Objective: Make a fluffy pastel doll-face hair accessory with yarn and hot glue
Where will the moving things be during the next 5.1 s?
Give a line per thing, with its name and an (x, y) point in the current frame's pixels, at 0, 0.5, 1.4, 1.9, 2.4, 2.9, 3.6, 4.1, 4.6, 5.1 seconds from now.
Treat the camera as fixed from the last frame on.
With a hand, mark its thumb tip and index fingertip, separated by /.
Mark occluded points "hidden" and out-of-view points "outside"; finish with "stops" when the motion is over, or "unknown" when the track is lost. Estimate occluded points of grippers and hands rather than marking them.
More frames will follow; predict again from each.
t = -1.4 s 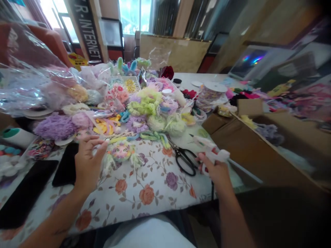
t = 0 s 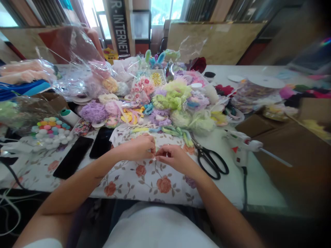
doll face with pastel yarn hair: hidden hidden hidden (144, 142) (147, 143) (147, 146) (155, 141) (158, 139) stops
tiny pale decoration: (155, 156) (156, 155) (156, 156) (171, 139) (158, 147) (155, 152) (154, 147) (155, 146) hidden hidden
left hand: (154, 156)/(152, 158) (157, 151)/(156, 154) (152, 146)/(151, 147) (140, 138)/(136, 136) (144, 140)/(137, 138) (143, 147)/(141, 136) (154, 148)/(150, 136) (156, 147)/(150, 136) (156, 146)/(151, 135) (157, 145)/(151, 135)
right hand: (157, 157)/(157, 160) (157, 153)/(161, 157) (156, 156)/(159, 159) (173, 138)/(175, 139) (161, 146)/(161, 148) (156, 150)/(158, 152) (157, 146)/(156, 149) (157, 146)/(157, 149) stops

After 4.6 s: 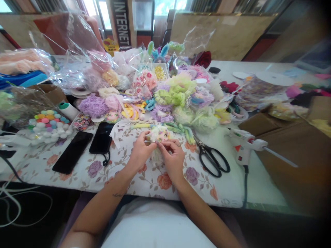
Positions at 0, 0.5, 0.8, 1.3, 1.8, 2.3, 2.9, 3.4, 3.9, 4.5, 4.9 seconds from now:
doll face with pastel yarn hair: (160, 136) (162, 135) (161, 134) (161, 135) (161, 135) (159, 138) (159, 137) (159, 137) (159, 136) (159, 136) (161, 127)
left hand: (158, 143)/(152, 131) (159, 142)/(152, 132) (159, 141)/(152, 131) (160, 141)/(152, 131) (158, 144)/(153, 133) (157, 144)/(152, 134) (159, 145)/(152, 135) (159, 143)/(151, 135) (158, 143)/(150, 134) (157, 144)/(150, 135) (158, 136)/(151, 125)

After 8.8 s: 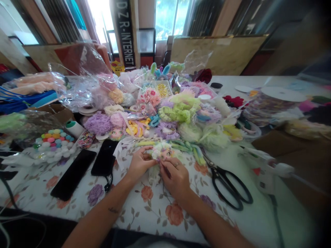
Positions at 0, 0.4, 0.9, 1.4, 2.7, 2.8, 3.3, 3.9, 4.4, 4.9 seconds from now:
doll face with pastel yarn hair: (164, 152) (163, 151) (163, 150) (165, 154) (157, 164) (157, 164) (158, 160) stops
left hand: (160, 160)/(154, 148) (159, 160)/(154, 147) (159, 158)/(153, 145) (156, 158)/(153, 143) (140, 140)/(158, 144) (140, 141)/(158, 144) (155, 156)/(159, 144) (156, 156)/(156, 145) stops
right hand: (163, 164)/(159, 164) (162, 164)/(159, 164) (165, 164)/(160, 160) (181, 152)/(176, 143) (161, 168)/(165, 155) (161, 168)/(164, 154) (161, 164)/(165, 154) (174, 154)/(173, 145) (162, 161)/(162, 152) (161, 161)/(162, 154)

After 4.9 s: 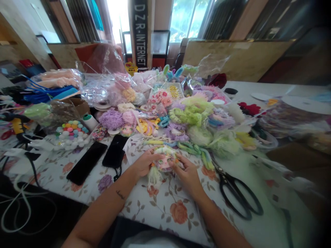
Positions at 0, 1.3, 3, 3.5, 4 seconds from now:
left hand: (165, 156)/(167, 146) (164, 151)/(165, 151) (164, 161)/(162, 152) (153, 149)/(152, 151) (155, 155)/(153, 156)

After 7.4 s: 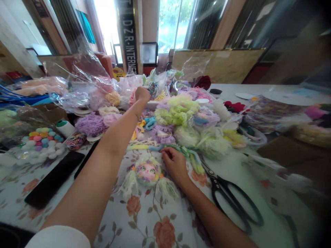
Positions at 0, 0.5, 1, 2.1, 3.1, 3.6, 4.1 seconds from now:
small clear bag of blue beads: (152, 89) hidden hidden (123, 142) (114, 137) (101, 95) (128, 100)
clear bag of silver beads: (159, 88) (155, 108) (148, 144) (133, 136) (208, 86) (174, 163) (181, 164)
right hand: (164, 153)/(160, 152) (164, 152)/(161, 153) (156, 153)/(160, 136) (138, 126)/(133, 130) (239, 62)/(231, 70) (187, 151)/(186, 152) (194, 152)/(191, 152)

